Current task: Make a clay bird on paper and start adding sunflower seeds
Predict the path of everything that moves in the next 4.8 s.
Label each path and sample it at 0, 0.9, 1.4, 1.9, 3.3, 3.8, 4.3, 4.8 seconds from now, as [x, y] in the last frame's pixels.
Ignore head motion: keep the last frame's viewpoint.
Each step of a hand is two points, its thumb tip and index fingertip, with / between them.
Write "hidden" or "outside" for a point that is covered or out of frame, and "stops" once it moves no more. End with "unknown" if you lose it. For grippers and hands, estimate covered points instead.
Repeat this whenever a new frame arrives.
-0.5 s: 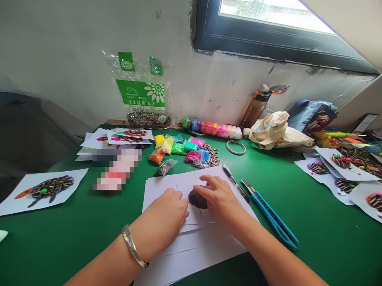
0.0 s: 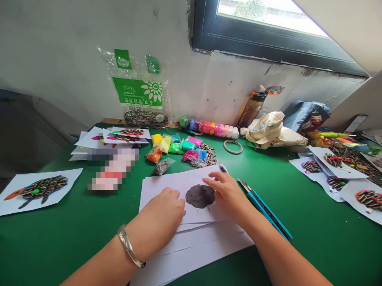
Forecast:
left hand: [181, 209]/[179, 216] [194, 213]/[198, 200] [194, 220]/[199, 197] [196, 219]/[199, 199] [194, 220]/[198, 199] [194, 219]/[197, 198] [194, 219]/[197, 199] [195, 222]/[201, 197]
right hand: [220, 191]/[202, 182] [211, 193]/[202, 194] [211, 199]/[202, 192] [204, 199]/[201, 190] [209, 195]/[203, 183] [206, 198]/[200, 185] [203, 197]/[199, 186] [209, 195]/[202, 186]

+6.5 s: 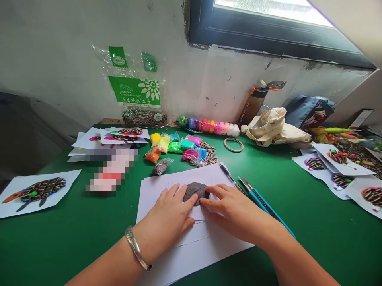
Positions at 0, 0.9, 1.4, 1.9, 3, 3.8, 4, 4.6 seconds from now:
right hand: [211, 211]/[200, 206] [212, 211]/[199, 201] [209, 212]/[199, 211] [211, 211]/[201, 210] [213, 207]/[201, 202] [212, 204]/[201, 194] [211, 203]/[201, 197] [214, 207]/[204, 201]

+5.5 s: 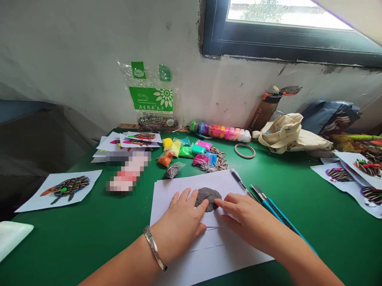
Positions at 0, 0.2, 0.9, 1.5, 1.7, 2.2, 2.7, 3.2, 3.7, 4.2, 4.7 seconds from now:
right hand: [224, 215]/[214, 208] [224, 214]/[217, 215] [224, 214]/[213, 211] [225, 215]/[212, 206] [225, 214]/[212, 206] [229, 212]/[217, 202] [227, 210]/[218, 205] [229, 212]/[220, 206] [228, 212]/[218, 208] [227, 213]/[225, 216] [229, 212]/[226, 213]

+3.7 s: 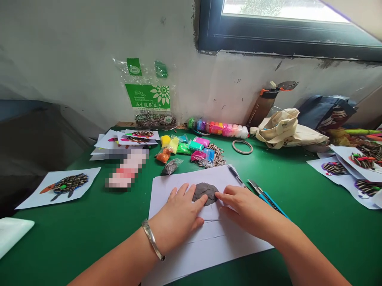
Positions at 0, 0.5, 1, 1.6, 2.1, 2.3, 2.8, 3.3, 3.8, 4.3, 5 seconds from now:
left hand: [200, 219]/[207, 198] [199, 216]/[206, 197] [197, 215]/[206, 196] [198, 217]/[206, 197] [198, 217]/[206, 197] [198, 217]/[206, 198] [198, 217]/[206, 197] [198, 217]/[203, 201] [198, 218]/[205, 199] [196, 217]/[200, 201] [195, 210]/[197, 199]
right hand: [223, 205]/[214, 202] [222, 206]/[221, 210] [225, 205]/[222, 207] [223, 201]/[220, 201] [216, 200]/[211, 190] [216, 199]/[211, 189] [212, 197]/[208, 187] [205, 194]/[202, 184] [205, 197]/[203, 187] [205, 207]/[201, 189] [197, 203]/[194, 184]

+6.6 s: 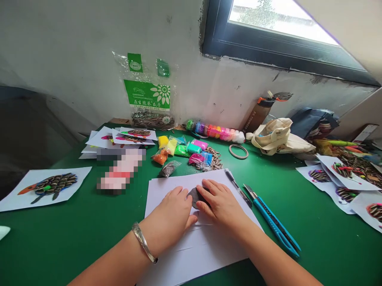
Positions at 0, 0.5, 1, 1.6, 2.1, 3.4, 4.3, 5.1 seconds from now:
right hand: [198, 203]/[196, 189] [206, 197]/[200, 181] [204, 200]/[200, 186] [203, 200]/[201, 189] [205, 200]/[201, 190] [208, 200]/[202, 188] [215, 203]/[208, 191] [217, 217]/[207, 209]

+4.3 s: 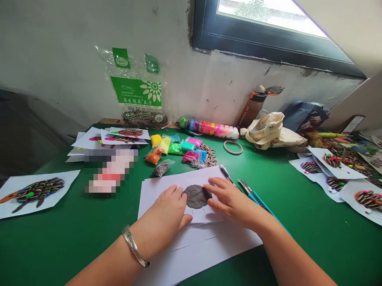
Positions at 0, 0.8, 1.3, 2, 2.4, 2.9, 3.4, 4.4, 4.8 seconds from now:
right hand: [209, 200]/[203, 188] [211, 214]/[202, 207] [213, 215]/[202, 209] [211, 219]/[201, 213] [213, 215]/[204, 207] [213, 217]/[204, 214] [215, 209]/[206, 203] [213, 204]/[205, 181] [211, 205]/[203, 183]

